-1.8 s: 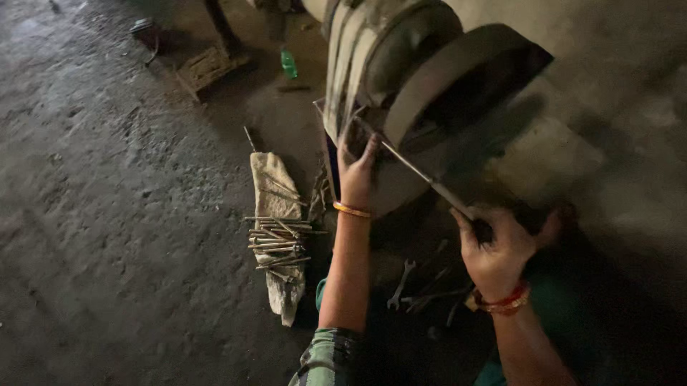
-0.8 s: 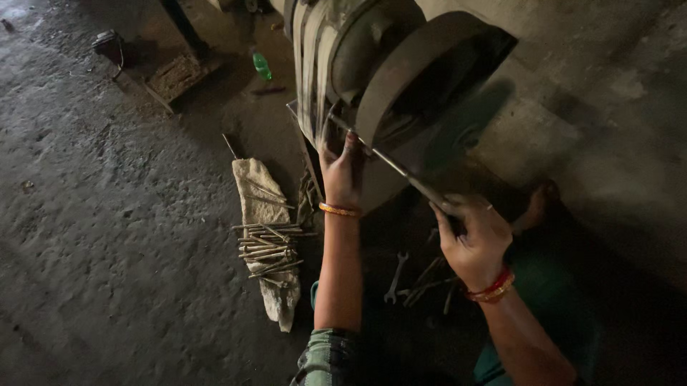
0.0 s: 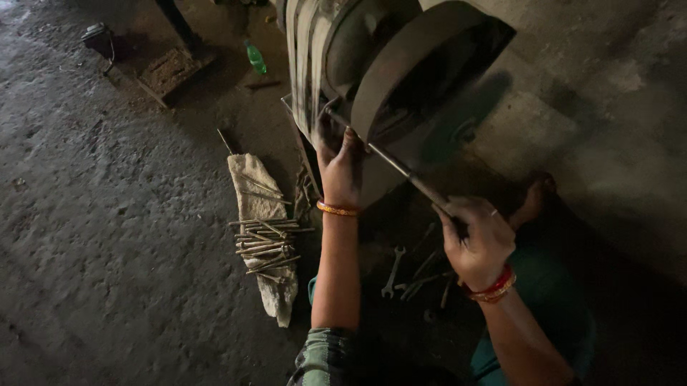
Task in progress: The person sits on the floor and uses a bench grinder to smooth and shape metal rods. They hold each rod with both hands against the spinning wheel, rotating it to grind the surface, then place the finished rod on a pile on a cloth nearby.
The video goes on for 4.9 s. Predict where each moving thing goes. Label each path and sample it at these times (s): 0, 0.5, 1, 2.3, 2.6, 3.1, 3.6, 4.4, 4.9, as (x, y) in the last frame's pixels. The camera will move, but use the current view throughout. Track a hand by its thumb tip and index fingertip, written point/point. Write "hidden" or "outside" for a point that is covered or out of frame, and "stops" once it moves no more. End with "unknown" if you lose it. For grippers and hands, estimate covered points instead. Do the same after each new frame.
left hand: (349, 129)/(329, 106) (339, 129)/(324, 110) (354, 132)/(338, 109) (343, 126)/(343, 115) (347, 127)/(345, 113) (348, 129)/(343, 111) (362, 129)/(352, 111) (367, 129)/(348, 110) (362, 128)/(345, 107)
right hand: (441, 208)/(453, 203) (425, 193)/(440, 190) (454, 212)/(462, 200) (429, 196)/(448, 187) (441, 195)/(456, 190) (431, 196)/(452, 189) (441, 199)/(460, 197) (449, 199)/(463, 204) (441, 203)/(456, 192)

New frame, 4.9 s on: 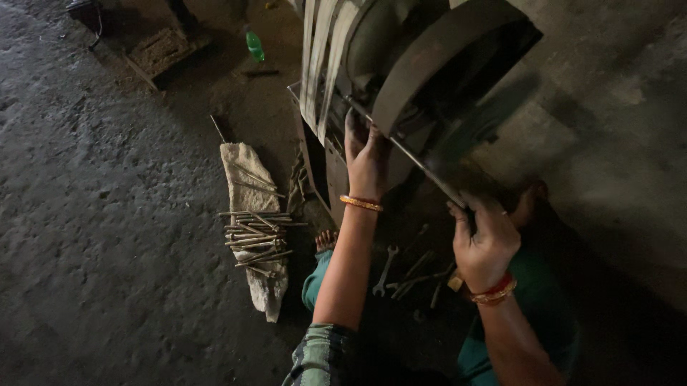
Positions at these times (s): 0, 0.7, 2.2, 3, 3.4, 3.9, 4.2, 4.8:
left hand: (372, 125)/(355, 102) (374, 127)/(360, 107) (370, 116)/(371, 113) (370, 120)/(365, 101) (366, 122)/(370, 100) (371, 120)/(363, 101) stops

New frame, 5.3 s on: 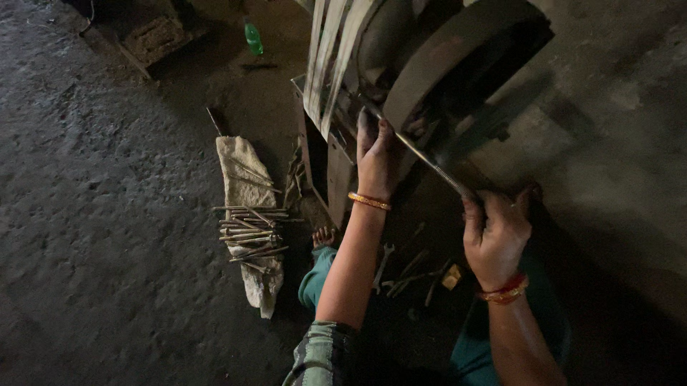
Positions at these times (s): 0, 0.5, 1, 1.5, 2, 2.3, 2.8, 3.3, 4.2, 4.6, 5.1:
long metal rod: (421, 154) (420, 157) (420, 155) (418, 153) (419, 152) (421, 153) (457, 214) (553, 332) (533, 282) (502, 224) (478, 201)
left hand: (383, 119)/(374, 96) (379, 123)/(372, 103) (380, 125)/(367, 104) (382, 123)/(374, 103) (384, 125)/(375, 103) (386, 125)/(378, 102) (381, 194)/(378, 179) (518, 380)/(524, 359) (545, 298)/(552, 293) (503, 225)/(519, 218) (482, 199)/(493, 188)
right hand: (465, 198)/(471, 201) (462, 199)/(469, 193) (462, 199)/(472, 190) (462, 195)/(464, 192) (463, 195)/(464, 204) (465, 193)/(464, 208) (543, 227)/(523, 229) (605, 296)/(575, 303) (557, 338)/(561, 317) (539, 276)/(552, 253) (507, 252)/(519, 232)

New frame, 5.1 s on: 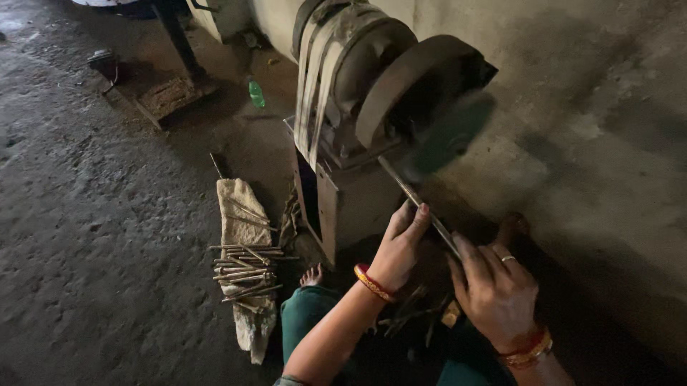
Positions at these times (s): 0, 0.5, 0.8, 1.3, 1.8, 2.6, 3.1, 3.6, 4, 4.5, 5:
long metal rod: (422, 209) (430, 211) (429, 213) (432, 216) (431, 217) (434, 220) (431, 211) (436, 217) (441, 221) (474, 192) (459, 224)
left hand: (423, 207)/(437, 199) (432, 213)/(446, 200) (434, 213)/(451, 199) (435, 216)/(449, 201) (436, 220)/(450, 206) (442, 226)/(455, 219) (439, 216)/(448, 202) (448, 225)/(458, 214) (454, 232)/(461, 224) (483, 210)/(487, 190) (462, 226)/(470, 209)
right hand: (451, 257)/(459, 235) (456, 260)/(466, 243) (458, 261)/(467, 243) (462, 262)/(470, 246) (459, 265)/(468, 249) (465, 267)/(476, 259) (453, 255)/(466, 247) (463, 266)/(473, 255) (465, 266)/(479, 253) (471, 254)/(484, 246) (486, 270)/(502, 265)

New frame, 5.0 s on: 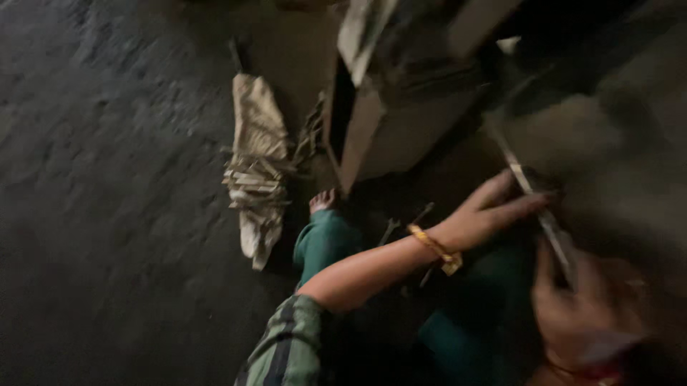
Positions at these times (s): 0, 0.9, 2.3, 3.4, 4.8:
long metal rod: (532, 199) (522, 180) (526, 191) (519, 175) (524, 184)
left hand: (537, 203)/(548, 186) (536, 180)/(547, 169) (541, 194)/(547, 183) (532, 174)/(539, 162) (531, 192)/(542, 170)
right hand: (551, 256)/(574, 255) (542, 231)/(566, 230) (543, 243)/(566, 241) (536, 226)/(559, 219) (539, 238)/(562, 238)

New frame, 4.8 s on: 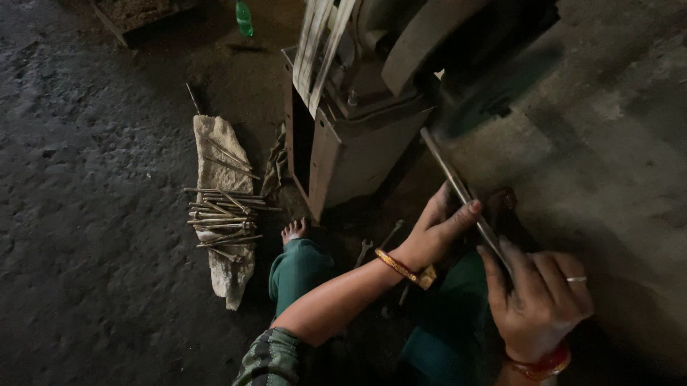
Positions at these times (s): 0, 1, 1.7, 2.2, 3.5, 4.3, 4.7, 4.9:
long metal rod: (468, 199) (461, 187) (469, 198) (466, 192) (470, 194) (476, 206) (474, 198) (478, 197)
left hand: (474, 206)/(482, 184) (470, 191)/(476, 176) (478, 202)/(479, 185) (473, 197)/(478, 178) (482, 203)/(488, 181) (488, 212)/(493, 186) (485, 202)/(490, 180) (488, 204)/(493, 175)
right hand: (488, 247)/(507, 244) (481, 234)/(502, 232) (488, 246)/(509, 246) (489, 240)/(507, 238) (492, 243)/(513, 249) (499, 252)/(522, 261) (496, 243)/(516, 247) (497, 241)/(517, 248)

